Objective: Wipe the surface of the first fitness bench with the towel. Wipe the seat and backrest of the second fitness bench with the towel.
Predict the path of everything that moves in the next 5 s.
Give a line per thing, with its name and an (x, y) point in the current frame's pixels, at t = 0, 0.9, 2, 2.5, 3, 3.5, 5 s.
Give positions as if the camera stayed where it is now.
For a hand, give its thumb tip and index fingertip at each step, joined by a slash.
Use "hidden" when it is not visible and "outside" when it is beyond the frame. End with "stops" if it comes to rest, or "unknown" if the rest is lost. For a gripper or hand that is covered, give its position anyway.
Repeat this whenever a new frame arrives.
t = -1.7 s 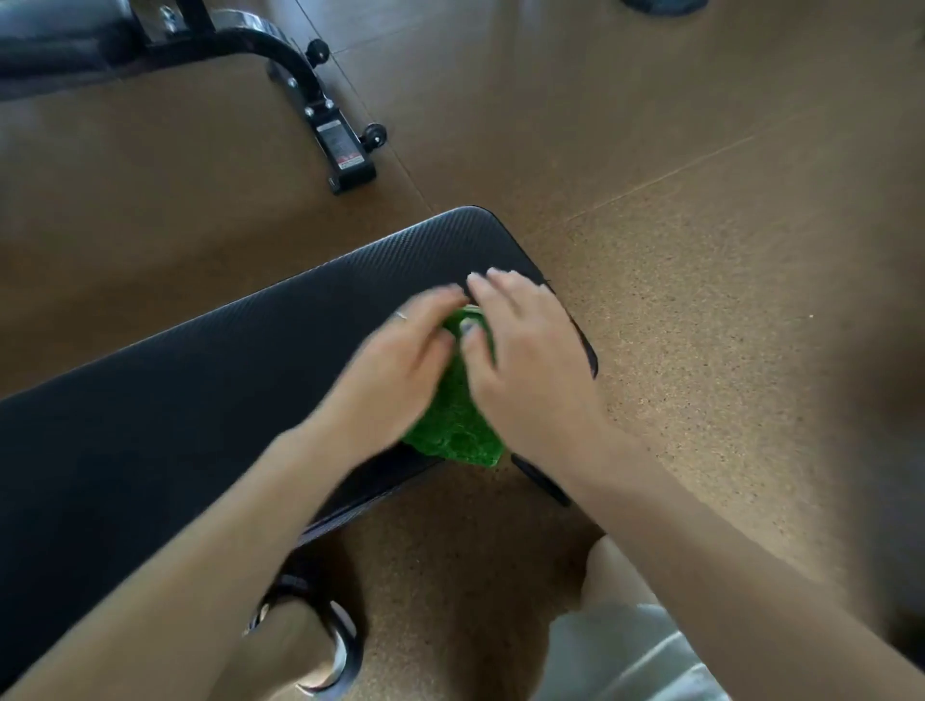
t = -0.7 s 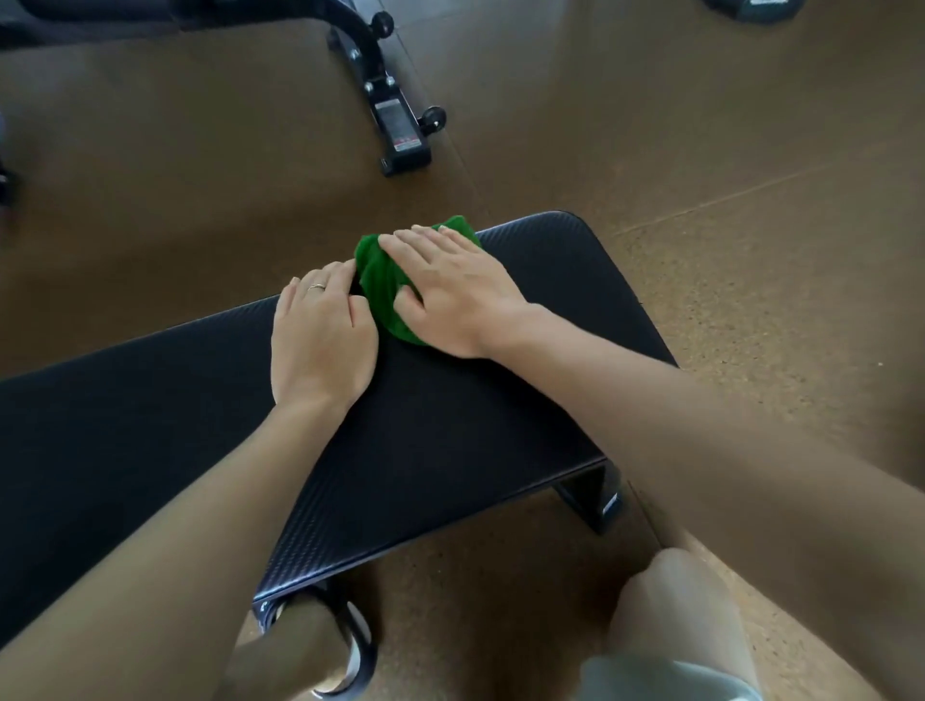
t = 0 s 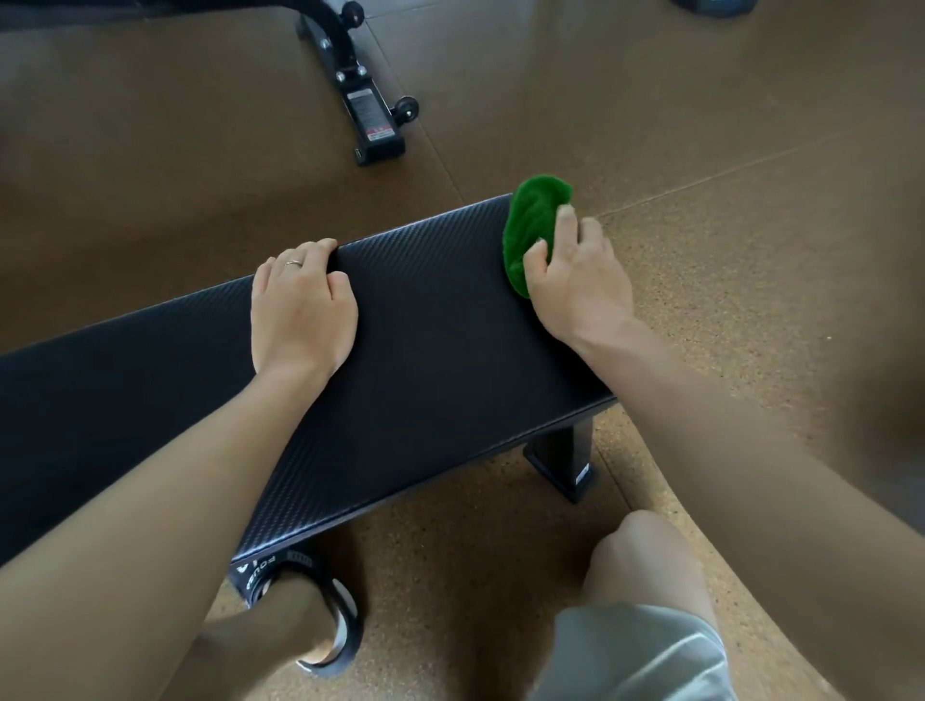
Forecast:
green towel: (538, 234) (574, 342) (441, 384) (537, 360) (323, 281) (405, 236) (397, 133)
left hand: (323, 270)/(324, 239) (325, 270)/(323, 239) (324, 267)/(323, 237) (324, 269)/(323, 238) (218, 272)/(223, 254) (193, 272)/(222, 309) outside
right hand: (541, 243)/(569, 208) (562, 363)/(596, 320) (398, 438)/(411, 365) (531, 395)/(522, 360) (308, 314)/(292, 283) (357, 236)/(374, 218) (415, 45)/(341, 92)

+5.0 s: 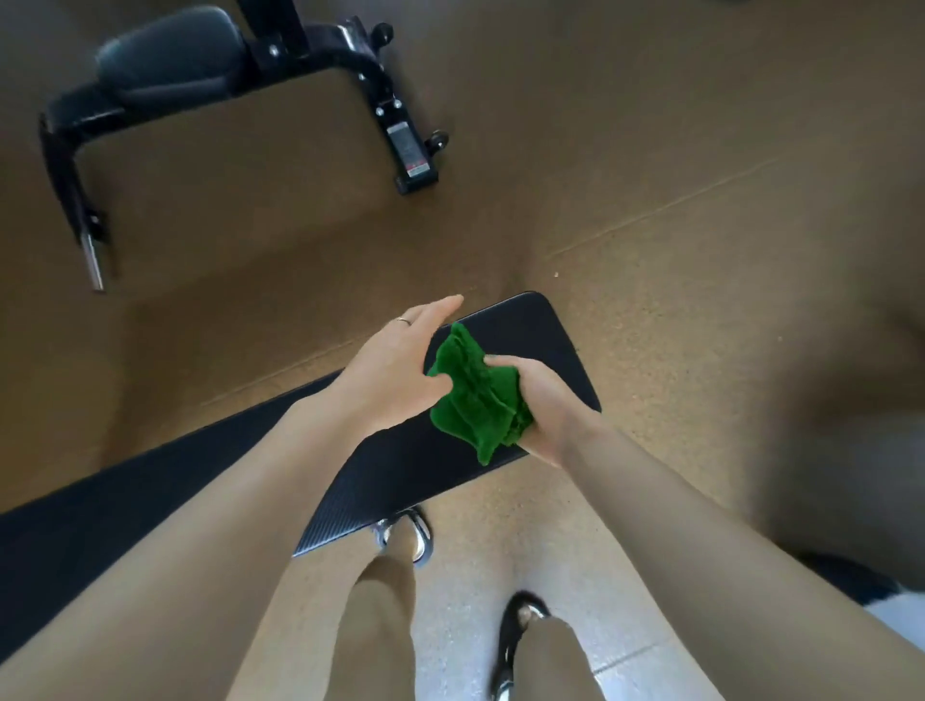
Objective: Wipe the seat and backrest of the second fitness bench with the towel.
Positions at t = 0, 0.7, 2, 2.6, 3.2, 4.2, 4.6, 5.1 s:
green towel: (478, 395) outside outside outside outside (151, 55) (149, 59) (166, 44)
left hand: (440, 377)/(464, 298) outside outside outside outside (167, 37)/(150, 25) (163, 47)/(152, 30) (176, 30)/(169, 14)
right hand: (484, 362)/(455, 371) outside outside outside outside (191, 30)/(193, 16) (198, 44)/(207, 33) (202, 38)/(208, 30)

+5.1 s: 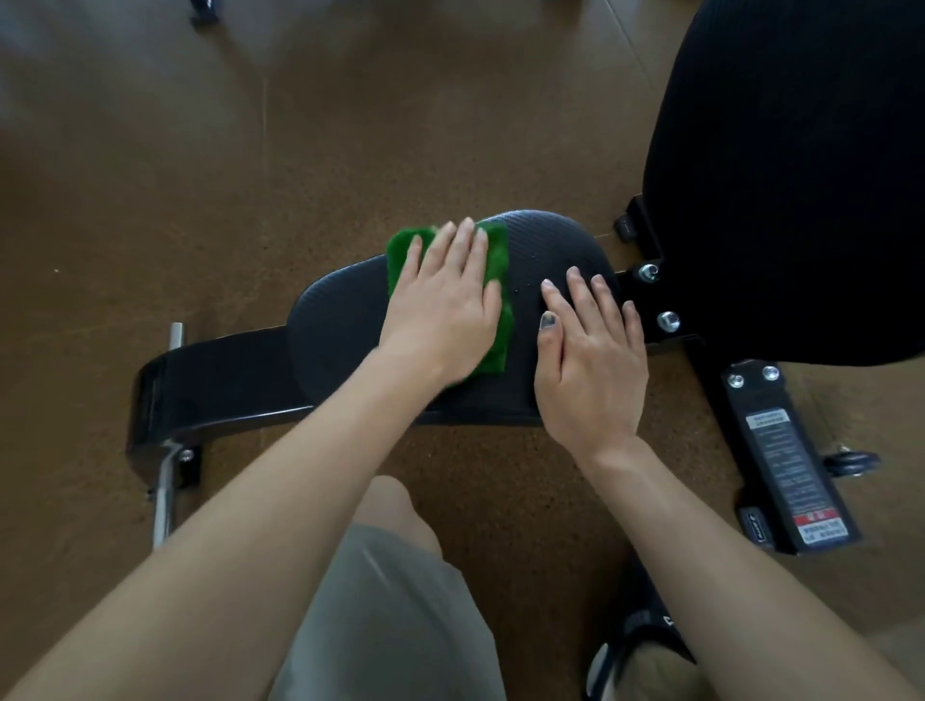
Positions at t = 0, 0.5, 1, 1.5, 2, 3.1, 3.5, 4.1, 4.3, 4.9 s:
green towel: (451, 292) (483, 276) (438, 320) (399, 318) (400, 296) (349, 385) (351, 367) (500, 370) (467, 384) (523, 381)
left hand: (492, 279)/(474, 230) (523, 258)/(514, 212) (471, 298)/(468, 250) (433, 291)/(425, 245) (399, 258)/(390, 239) (317, 368)/(285, 333) (350, 341)/(357, 306) (558, 386)/(556, 336) (497, 413)/(515, 357) (556, 410)/(577, 358)
right hand: (558, 316)/(557, 280) (573, 318)/(568, 283) (561, 317)/(564, 282) (532, 312)/(550, 276) (490, 330)/(502, 290) (488, 329)/(502, 288) (495, 332)/(502, 289) (609, 318)/(604, 275) (613, 318)/(609, 273) (646, 299)/(622, 278)

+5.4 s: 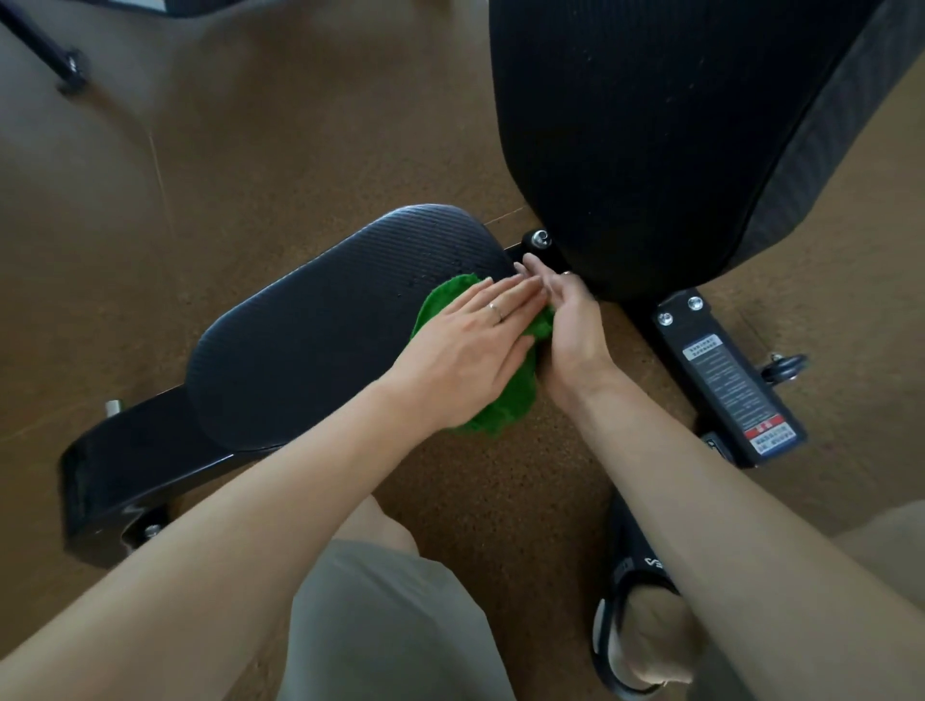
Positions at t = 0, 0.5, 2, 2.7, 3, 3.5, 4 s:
green towel: (481, 350) (442, 342) (460, 249) (436, 374) (434, 373) (516, 243) (749, 67)
left hand: (530, 334)/(542, 284) (484, 306)/(480, 255) (501, 210)/(485, 235) (477, 415)/(497, 345) (468, 405)/(492, 352) (478, 159)/(522, 183) outside
right hand: (552, 275)/(514, 263) (527, 271)/(506, 259) (558, 297)/(540, 280) (642, 302)/(799, 185) (653, 161)/(885, 24) (717, 209)/(799, 116) outside

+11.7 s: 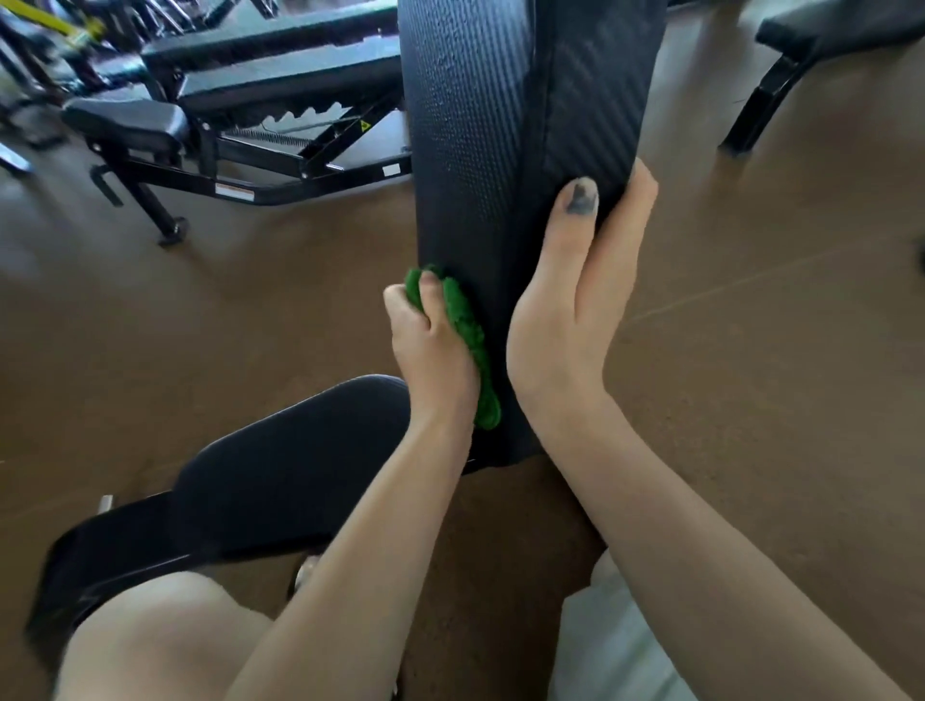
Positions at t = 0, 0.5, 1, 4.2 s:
green towel: (457, 344) (451, 283) (449, 242) (457, 122)
left hand: (423, 274)/(437, 299) (427, 206)/(430, 244) (417, 165)/(424, 199) (417, 56)/(421, 101)

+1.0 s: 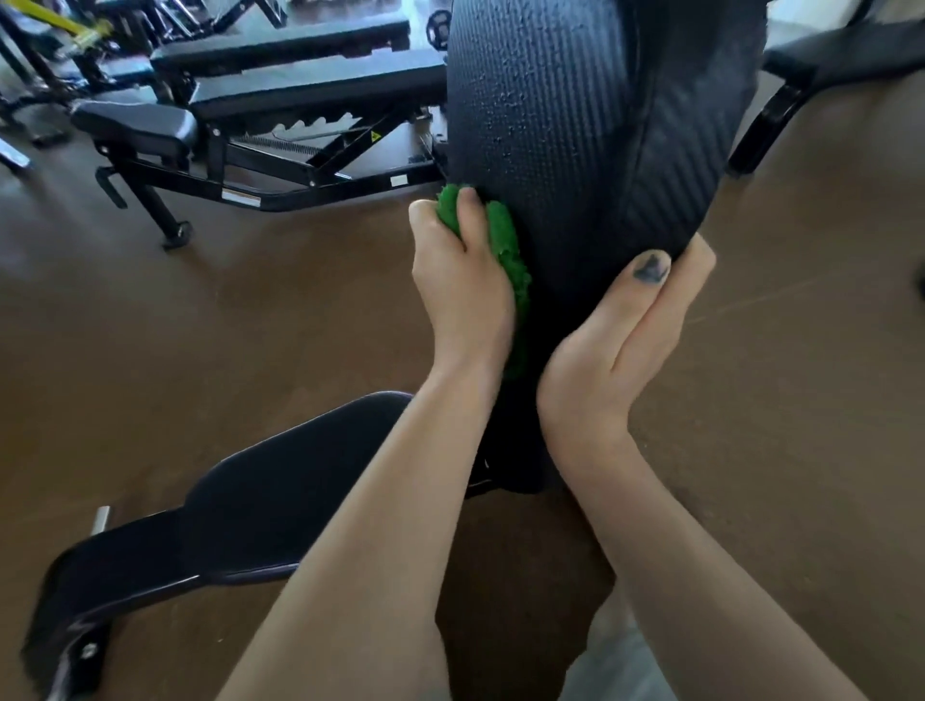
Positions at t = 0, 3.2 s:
green towel: (491, 272) (513, 159)
left hand: (463, 196)/(469, 229) (478, 93)/(479, 137)
right hand: (662, 264)/(634, 243) (704, 55)/(685, 91)

